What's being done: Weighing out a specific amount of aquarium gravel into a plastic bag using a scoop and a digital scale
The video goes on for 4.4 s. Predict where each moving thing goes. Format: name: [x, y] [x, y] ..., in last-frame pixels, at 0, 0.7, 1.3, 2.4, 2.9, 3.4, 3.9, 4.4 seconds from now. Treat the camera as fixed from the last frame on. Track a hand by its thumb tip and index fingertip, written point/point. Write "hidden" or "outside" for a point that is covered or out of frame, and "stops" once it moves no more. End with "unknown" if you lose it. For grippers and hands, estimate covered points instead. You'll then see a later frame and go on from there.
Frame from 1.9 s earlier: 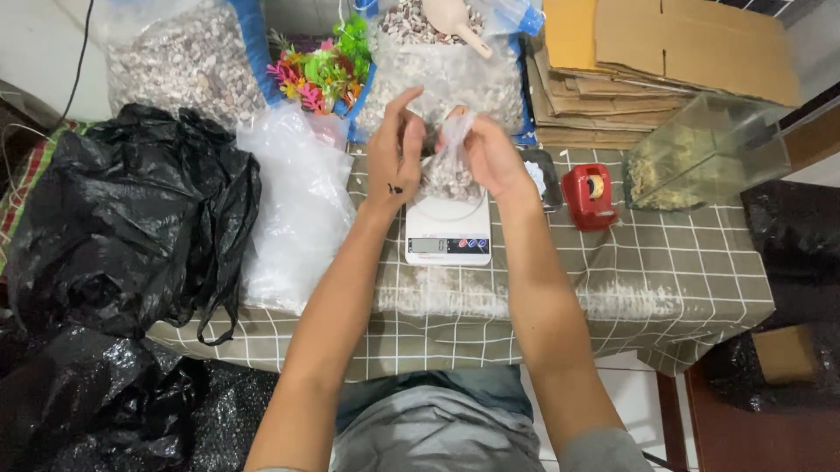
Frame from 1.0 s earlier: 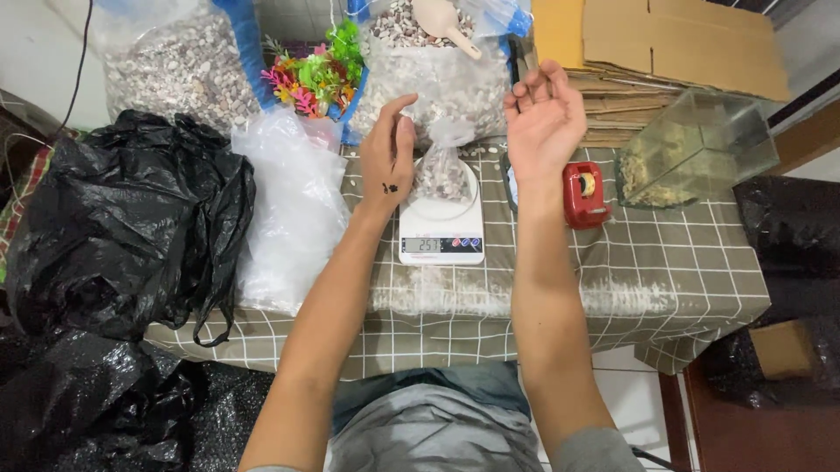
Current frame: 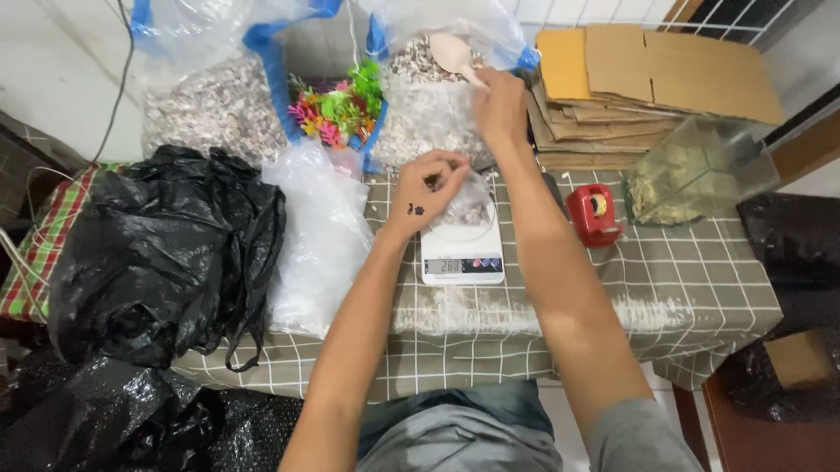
pale pink plastic scoop: [455, 58] [533, 130] [513, 138] [514, 161] [502, 178] [511, 176] [496, 175] [505, 166]
small clear plastic bag of gravel: [466, 201] [456, 203] [433, 186] [464, 201] [470, 207] [472, 210] [472, 205] [469, 200]
left hand: [464, 170]/[441, 196] [438, 175]/[441, 171] [416, 145]/[406, 142] [449, 162]/[451, 135] [481, 228]/[478, 166] [463, 199]/[478, 157] [472, 186]/[475, 151] [490, 205]/[479, 155]
right hand: [484, 88]/[476, 73] [607, 105]/[586, 113] [568, 113]/[549, 113] [542, 116]/[527, 137] [526, 119]/[508, 140] [532, 120]/[516, 139] [517, 125]/[503, 143] [544, 122]/[527, 141]

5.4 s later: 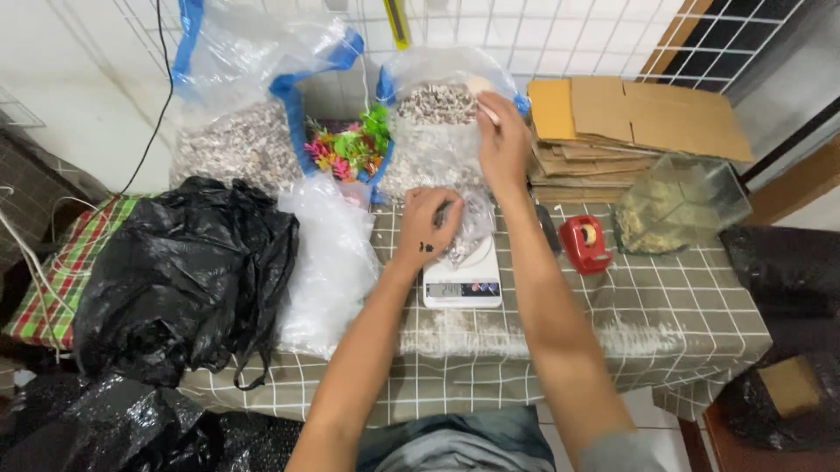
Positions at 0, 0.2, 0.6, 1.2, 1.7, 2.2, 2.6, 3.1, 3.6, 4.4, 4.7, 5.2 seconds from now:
pale pink plastic scoop: [483, 96] [504, 143] [527, 181] [490, 198] [490, 197] [491, 197] [486, 190] [497, 194] [495, 194] [502, 105] [508, 140] [505, 193]
left hand: [461, 202]/[463, 206] [463, 198]/[465, 191] [440, 196]/[451, 190] [466, 201]/[468, 200] [466, 199]/[453, 204] [473, 239]/[450, 214] [475, 227]/[454, 195] [476, 238]/[466, 188] [479, 235]/[465, 180] [464, 211]/[473, 210] [459, 202]/[463, 207] [460, 202]/[465, 192]
right hand: [482, 110]/[476, 95] [542, 137]/[535, 125] [581, 148]/[562, 143] [525, 154]/[505, 163] [534, 156]/[509, 161] [535, 153]/[508, 162] [524, 154]/[502, 158] [530, 152]/[513, 168] [531, 160]/[517, 169] [543, 109]/[531, 98] [539, 130]/[528, 123] [560, 153]/[537, 154]

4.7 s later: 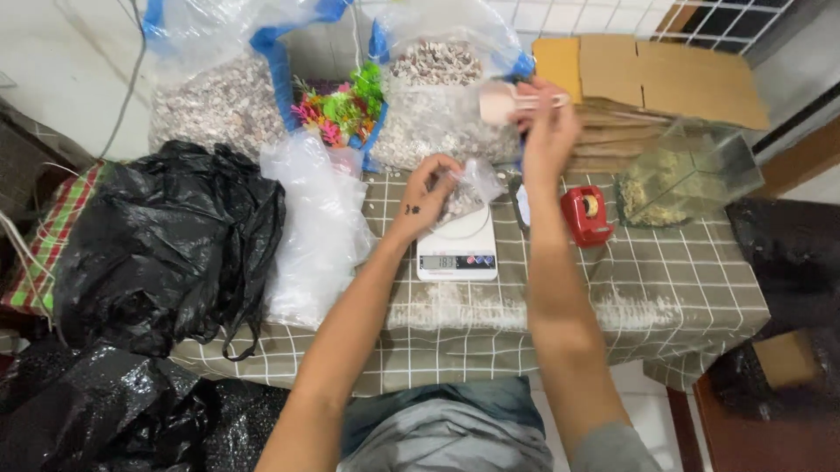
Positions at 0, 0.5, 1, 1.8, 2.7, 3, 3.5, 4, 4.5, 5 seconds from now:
pale pink plastic scoop: [509, 102] [505, 161] [481, 172] [495, 190] [495, 199] [493, 198] [520, 191] [518, 192] [522, 189] [553, 152]
small clear plastic bag of gravel: [469, 190] [459, 192] [462, 194] [468, 195] [465, 204] [471, 203] [476, 207] [468, 209] [465, 205] [459, 198]
left hand: [455, 170]/[460, 175] [456, 169]/[462, 159] [449, 167]/[449, 148] [460, 172]/[455, 147] [448, 224]/[447, 184] [449, 228]/[468, 196] [485, 226]/[495, 177] [466, 185]/[462, 186] [451, 192]/[469, 178] [421, 134]/[434, 126]
right hand: [544, 91]/[532, 83] [565, 117]/[540, 118] [529, 130]/[505, 134] [502, 172]/[492, 175] [507, 186]/[508, 200] [515, 180]/[505, 198] [554, 176]/[533, 185] [556, 177]/[534, 191] [562, 177]/[539, 189] [607, 138]/[577, 152]

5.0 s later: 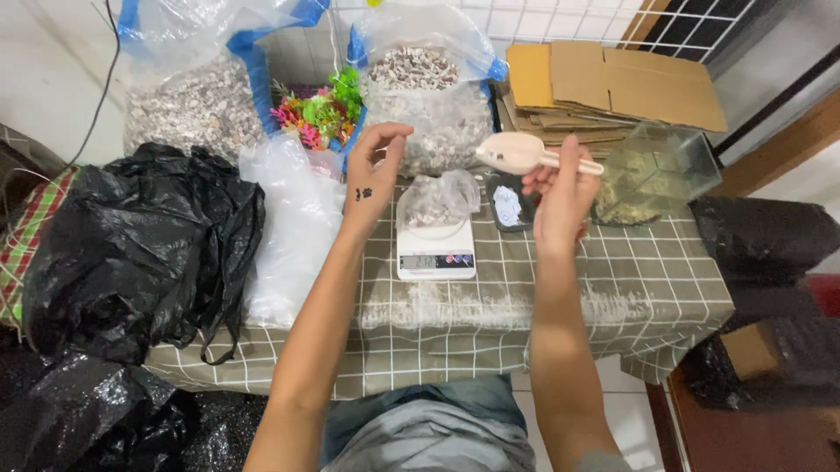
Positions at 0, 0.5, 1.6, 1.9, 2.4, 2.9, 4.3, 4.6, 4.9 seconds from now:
pale pink plastic scoop: [525, 155] [464, 70] [472, 203] [475, 187] [503, 187] [534, 183] [511, 187] [471, 197] [472, 189]
left hand: [398, 138]/[410, 129] [375, 137]/[382, 124] [416, 227]/[423, 204] [426, 223]/[423, 181] [437, 199]/[436, 198] [394, 191]/[405, 175] [416, 206]/[419, 192] [421, 214]/[424, 195] [427, 218]/[420, 187]
right hand: [575, 141]/[548, 154] [464, 99]/[461, 77] [481, 195]/[478, 204] [504, 175]/[486, 183] [547, 180]/[524, 182] [586, 181]/[558, 180] [557, 168]/[530, 179] [494, 182]/[478, 195] [500, 169]/[475, 183]

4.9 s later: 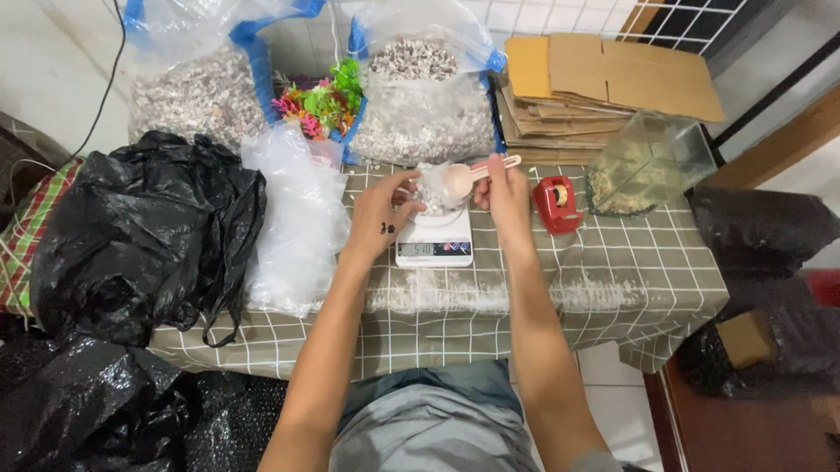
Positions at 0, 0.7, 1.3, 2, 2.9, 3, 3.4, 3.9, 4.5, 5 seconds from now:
pale pink plastic scoop: [469, 177] [496, 178] [516, 138] [515, 133] [485, 171] [483, 172] [474, 171] [499, 165] [503, 166] [492, 87]
left hand: [424, 205]/[417, 174] [446, 194]/[470, 185] [398, 155]/[412, 141] [403, 144]/[414, 132] [440, 188]/[437, 171] [435, 212]/[432, 178] [431, 204]/[434, 175] [430, 203]/[436, 165] [427, 183]/[432, 176] [383, 141]/[397, 141]
right hand: [496, 156]/[472, 171] [538, 166]/[512, 172] [569, 131]/[543, 136] [562, 132]/[543, 125] [511, 151]/[494, 164] [509, 150]/[493, 165] [501, 146]/[479, 165] [543, 143]/[511, 155] [554, 145]/[525, 156] [541, 78]/[527, 84]

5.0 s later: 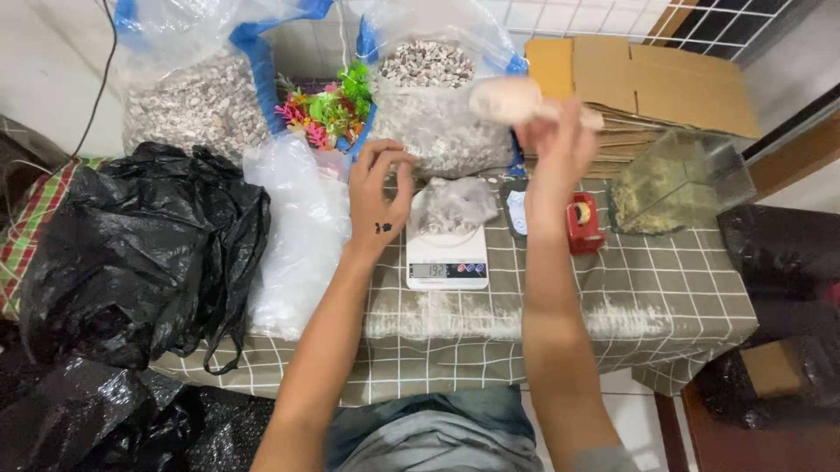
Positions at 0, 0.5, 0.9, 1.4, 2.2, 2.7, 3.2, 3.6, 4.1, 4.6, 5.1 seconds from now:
pale pink plastic scoop: [520, 104] [531, 127] [549, 180] [529, 129] [491, 81] [525, 124] [512, 190] [508, 198] [498, 198] [493, 192] [506, 187]
left hand: [400, 161]/[415, 162] [425, 183]/[434, 176] [439, 192]/[458, 177] [435, 168]/[444, 162] [425, 163]/[435, 150] [418, 150]/[430, 131] [476, 201]/[470, 184] [449, 180]/[452, 176] [455, 240]/[463, 188] [462, 237]/[465, 183] [454, 230]/[489, 180]
right hand: [576, 97]/[558, 101] [570, 129]/[554, 120] [615, 156]/[579, 169] [560, 122]/[532, 142] [526, 74]/[508, 84] [570, 115]/[547, 121] [561, 160]/[526, 176] [549, 168]/[521, 188] [529, 171]/[506, 192] [526, 162]/[498, 180] [550, 158]/[518, 173]

